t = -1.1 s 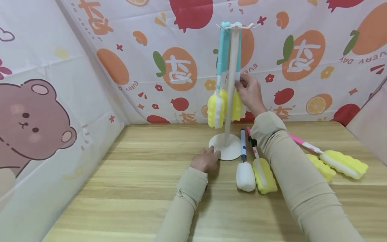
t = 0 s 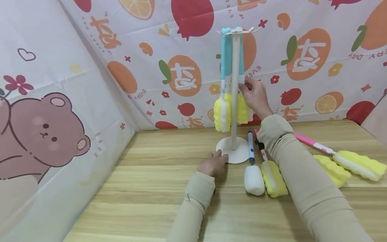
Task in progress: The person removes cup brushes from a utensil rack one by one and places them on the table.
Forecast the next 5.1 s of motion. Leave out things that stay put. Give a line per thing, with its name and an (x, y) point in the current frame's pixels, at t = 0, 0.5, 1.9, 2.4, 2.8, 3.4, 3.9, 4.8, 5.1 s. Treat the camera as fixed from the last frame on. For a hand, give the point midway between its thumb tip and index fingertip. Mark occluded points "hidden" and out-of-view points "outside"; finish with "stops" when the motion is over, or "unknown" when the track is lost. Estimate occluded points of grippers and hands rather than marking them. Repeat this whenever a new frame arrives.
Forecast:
yellow sponge brush with teal handle: (242, 82) (243, 83) (249, 81) (255, 84) (257, 86) (261, 90) (263, 95) (267, 101) (268, 104)
right hand: (230, 82) (231, 84) (238, 78) (243, 82) (245, 85) (250, 89) (252, 92) (255, 100) (257, 104)

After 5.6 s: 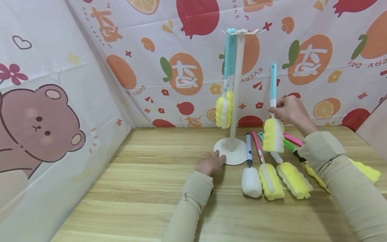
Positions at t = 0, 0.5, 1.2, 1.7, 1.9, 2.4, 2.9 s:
yellow sponge brush with teal handle: (273, 110) (275, 113) (280, 118) (282, 120) (284, 122) (285, 125) (287, 128)
right hand: (262, 110) (263, 112) (268, 117) (270, 120) (271, 122) (273, 125) (274, 127)

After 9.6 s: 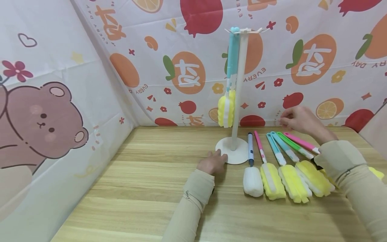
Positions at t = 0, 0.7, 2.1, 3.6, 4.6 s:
right hand: (271, 121) (266, 118) (252, 108) (231, 102) (220, 96)

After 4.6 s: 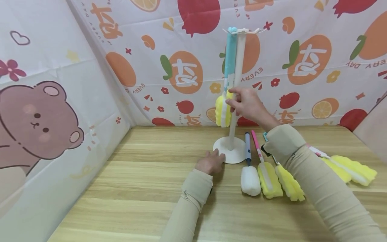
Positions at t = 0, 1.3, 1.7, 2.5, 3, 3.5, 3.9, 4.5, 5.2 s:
right hand: (218, 95) (209, 86) (212, 87) stops

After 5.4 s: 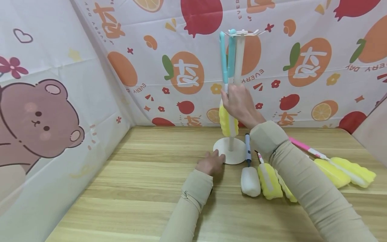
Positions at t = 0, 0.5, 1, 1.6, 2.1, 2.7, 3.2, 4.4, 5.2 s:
yellow sponge brush with teal handle: (226, 89) (229, 92) (232, 93) (235, 96) (239, 98) (244, 102) (247, 105) (251, 110) (253, 117)
right hand: (214, 92) (217, 97) (220, 98) (222, 100) (226, 101) (231, 106) (233, 108) (238, 113) (241, 119)

